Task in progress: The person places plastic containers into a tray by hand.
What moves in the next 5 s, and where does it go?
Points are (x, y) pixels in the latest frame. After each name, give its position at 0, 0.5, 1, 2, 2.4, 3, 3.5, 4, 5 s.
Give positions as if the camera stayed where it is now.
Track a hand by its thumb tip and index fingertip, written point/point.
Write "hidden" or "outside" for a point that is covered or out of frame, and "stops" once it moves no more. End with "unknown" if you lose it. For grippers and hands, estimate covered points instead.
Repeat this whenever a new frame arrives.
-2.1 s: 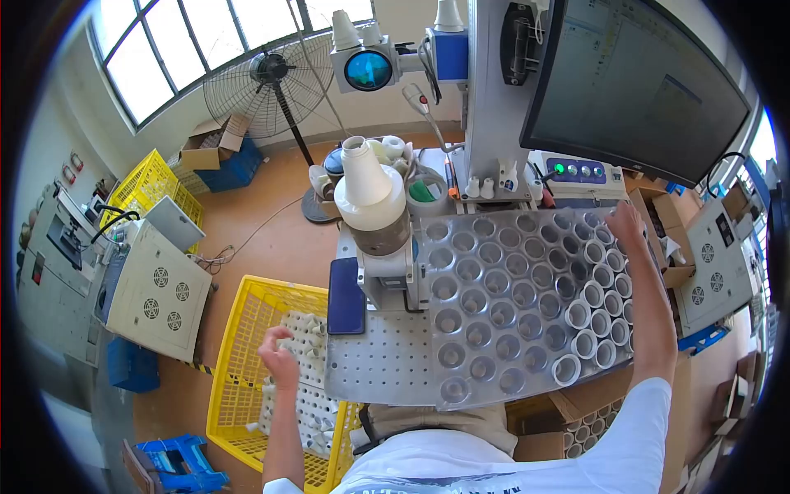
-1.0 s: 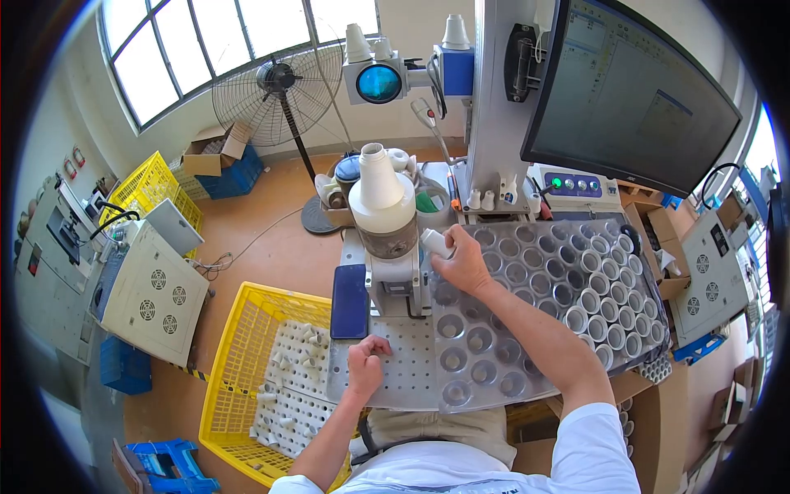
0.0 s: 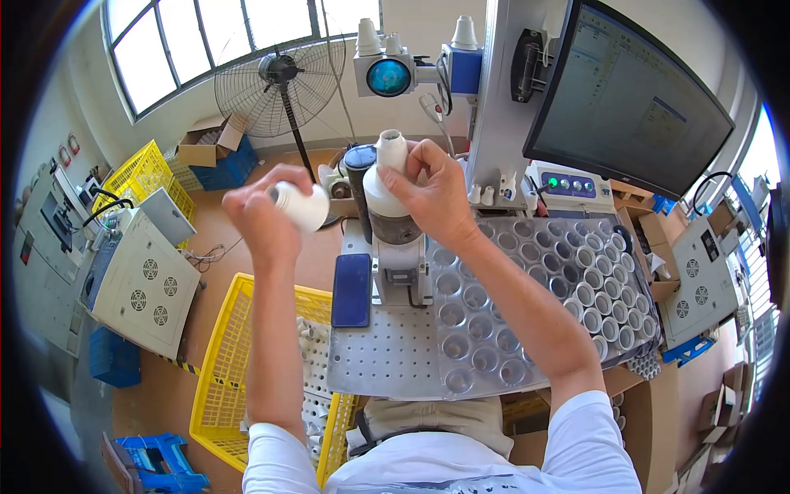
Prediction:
white conical plastic container: (301, 206) (239, 365) hidden hidden hidden hidden hidden hidden hidden
white conical plastic container: (393, 157) (394, 163) (394, 163) (394, 163) (394, 163) (389, 163) (247, 286) hidden hidden
white conical plastic container: (561, 362) (561, 362) (548, 346) (462, 243) (464, 244) (456, 150) (393, 164) stops
white conical plastic container: hidden hidden hidden (592, 337) (592, 337) (592, 337) (592, 337) (583, 336) (457, 237)
left hand: (274, 195)/(301, 195) (202, 345)/(205, 337) (319, 319)/(331, 303) (394, 333)/(401, 328) (347, 285)/(360, 276) (367, 139)/(382, 151) (239, 275)/(245, 269) (316, 306)/(326, 292) (401, 340)/(409, 330)
right hand: (384, 168)/(419, 173) (565, 328)/(565, 300) (557, 359)/(555, 329) (464, 256)/(478, 248) (465, 256)/(479, 251) (454, 162)/(475, 169) (457, 236)/(475, 225) (579, 353)/(580, 335) (454, 244)/(467, 225)

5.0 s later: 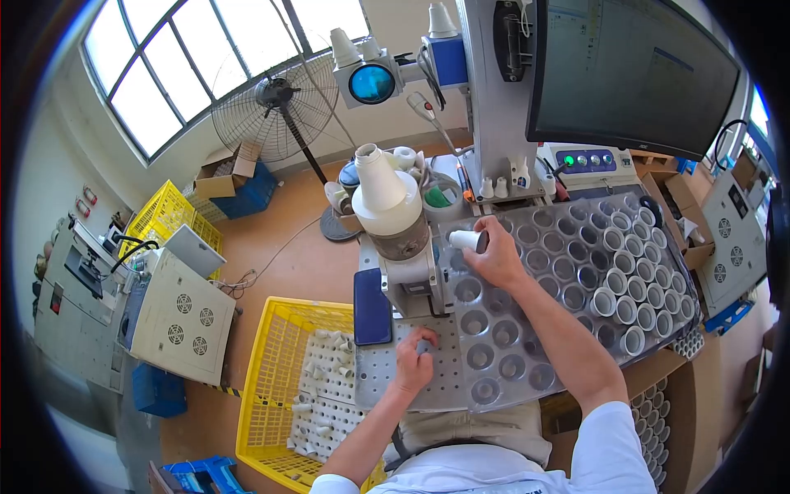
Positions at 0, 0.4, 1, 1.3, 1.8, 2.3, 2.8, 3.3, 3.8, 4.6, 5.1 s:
white conical plastic container: (378, 178) (378, 178) (378, 178) (381, 178) (262, 335) hidden hidden hidden hidden hidden hidden
white conical plastic container: (468, 241) (473, 241) (478, 236) (458, 156) (377, 178) (377, 178) (377, 178) (377, 178) (377, 178) (363, 187) (259, 349)
white conical plastic container: (602, 303) (602, 303) (602, 303) (602, 303) (602, 303) (615, 280) (472, 235) (477, 240) (477, 240) (432, 144) (377, 178)
left hand: (423, 354)/(430, 343) (424, 352)/(431, 342) (335, 288)/(348, 268) (355, 163)/(377, 160) (258, 324)/(264, 323) (276, 337)/(284, 329) (434, 349)/(445, 344) (428, 345)/(438, 340) (418, 342)/(428, 338) (334, 164)/(360, 165) (253, 337)/(261, 338)
right hand: (467, 248)/(478, 225) (471, 252)/(486, 241) (476, 248)/(495, 242) (452, 165)/(485, 176) (456, 229)/(472, 218) (608, 317)/(599, 302) (480, 250)/(488, 231) (473, 253)/(491, 245) (475, 253)/(493, 244) (433, 152)/(455, 159) (472, 244)/(486, 234)

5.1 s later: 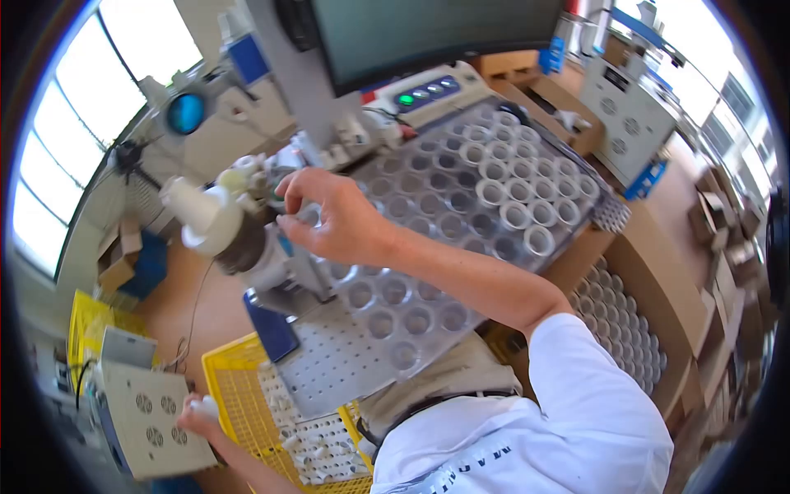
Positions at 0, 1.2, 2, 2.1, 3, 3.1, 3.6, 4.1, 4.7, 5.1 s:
white conical plastic container: (190, 205) (190, 205) (190, 205) (190, 205) (150, 292) (169, 342) (199, 386) (224, 416) hidden hidden
white conical plastic container: (538, 241) (318, 208) (324, 210) (324, 209) (183, 186) (186, 201) (192, 205) stops
white conical plastic container: (491, 194) (491, 194) (491, 194) (491, 194) (491, 194) (491, 194) (483, 188) (474, 182) (328, 209) (334, 206)
left hand: (194, 400)/(200, 398) (329, 327)/(335, 317) (326, 328)/(329, 319) (326, 328)/(330, 319) (127, 293)/(152, 284) (151, 344)/(167, 337) (194, 402)/(199, 396) (328, 340)/(334, 327) stops
right hand: (288, 224)/(297, 208) (327, 224)/(334, 203) (331, 224)/(342, 210) (331, 224)/(343, 210) (183, 210)/(202, 193) (192, 227)/(209, 209) (467, 196)/(457, 176) (482, 195)/(467, 173) (338, 219)/(340, 198) (340, 218)/(352, 203)

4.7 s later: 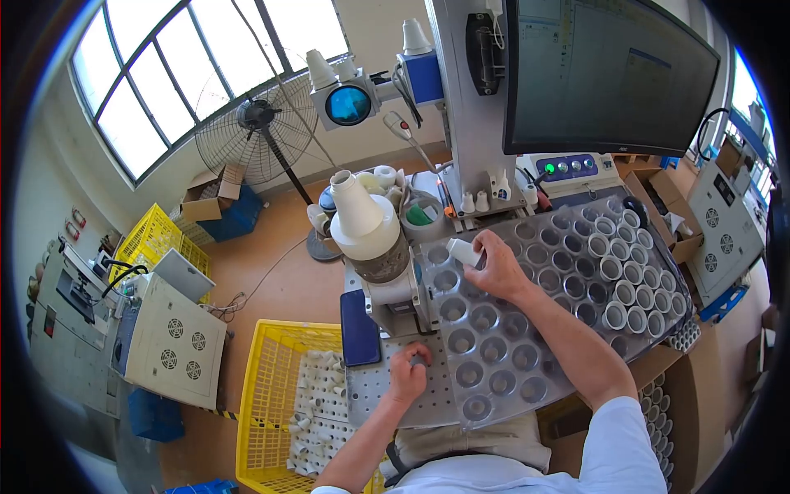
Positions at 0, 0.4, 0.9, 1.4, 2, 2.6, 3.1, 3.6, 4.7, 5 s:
white conical plastic container: (354, 205) (354, 205) (354, 205) (351, 204) (250, 380) (279, 393) hidden hidden hidden hidden
white conical plastic container: (465, 253) (471, 253) (470, 252) (449, 189) (354, 204) (354, 204) (354, 204) (354, 204) (354, 204) (306, 239)
white conical plastic container: (597, 245) (597, 245) (597, 245) (597, 245) (597, 245) (598, 245) (447, 253) (457, 251) (465, 222) (379, 174)
left hand: (414, 368)/(425, 361) (412, 367)/(423, 359) (388, 355)/(388, 358) (322, 183)/(348, 186) (238, 365)/(246, 363) (389, 362)/(396, 350) (420, 364)/(428, 354) (415, 366)/(426, 354) (302, 214)/(324, 207) (284, 228)/(311, 224)
right hand: (471, 266)/(480, 248) (473, 266)/(488, 256) (473, 267)/(489, 258) (449, 201)/(469, 207) (460, 234)/(473, 227) (597, 243)/(591, 228) (452, 264)/(464, 246) (457, 265)/(473, 251) (464, 235)/(482, 232) (378, 193)/(404, 188)

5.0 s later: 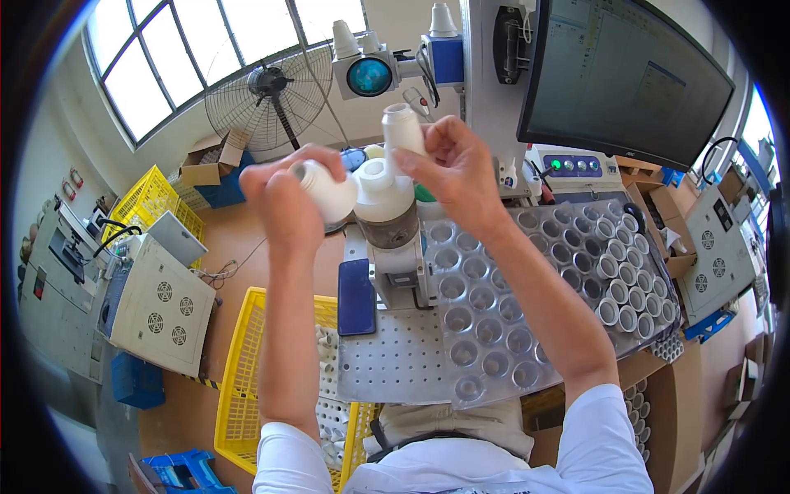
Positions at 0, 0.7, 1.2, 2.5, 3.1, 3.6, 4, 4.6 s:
white conical plastic container: (326, 191) (234, 354) hidden hidden hidden hidden hidden hidden
white conical plastic container: (404, 138) (373, 166) (373, 166) (373, 166) (373, 166) (300, 215) (247, 345) (264, 353)
white conical plastic container: (605, 228) (605, 228) (584, 214) (470, 217) (476, 209) (382, 153) (373, 165) (373, 165)
left hand: (307, 177)/(334, 176) (233, 352)/(239, 351) (394, 333)/(405, 322) (410, 336)/(421, 326) (327, 263)/(337, 253) (276, 200)/(298, 208) (236, 329)/(243, 331) (385, 334)/(392, 321)
right hand: (404, 155)/(428, 154) (552, 217)/(555, 201) (590, 215)/(589, 198) (469, 229)/(485, 218) (478, 218)/(492, 213) (374, 176)/(400, 164) (518, 205)/(526, 197) (622, 210)/(636, 204)

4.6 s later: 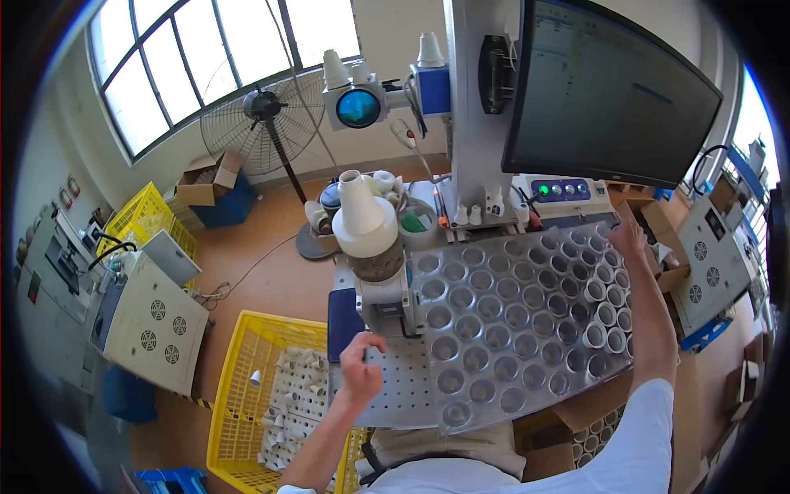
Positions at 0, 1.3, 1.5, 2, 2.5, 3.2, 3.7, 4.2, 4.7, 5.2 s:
white conical plastic container: (358, 203) (358, 203) (358, 203) (358, 203) (298, 250) hidden hidden hidden hidden hidden
white conical plastic container: hidden (446, 256) (446, 257) (450, 250) (366, 180) (358, 202) stops
white conical plastic container: hidden hidden hidden hidden hidden hidden (578, 241) (442, 252) (444, 256) (446, 259)
left hand: (372, 362)/(379, 350) (398, 360)/(406, 352) (398, 361)/(405, 352) (334, 312)/(342, 295) (277, 243)/(301, 241) (267, 359)/(270, 345) (400, 368)/(409, 358) (392, 367)/(403, 357) stops
right hand: (609, 233)/(624, 225) (444, 268)/(460, 257) (444, 269)/(459, 257) (450, 259)/(466, 253) (364, 196)/(390, 194) (608, 255)/(621, 243) (580, 231)/(588, 224) (445, 266)/(458, 250) (445, 269)/(460, 256) (445, 271)/(460, 259)

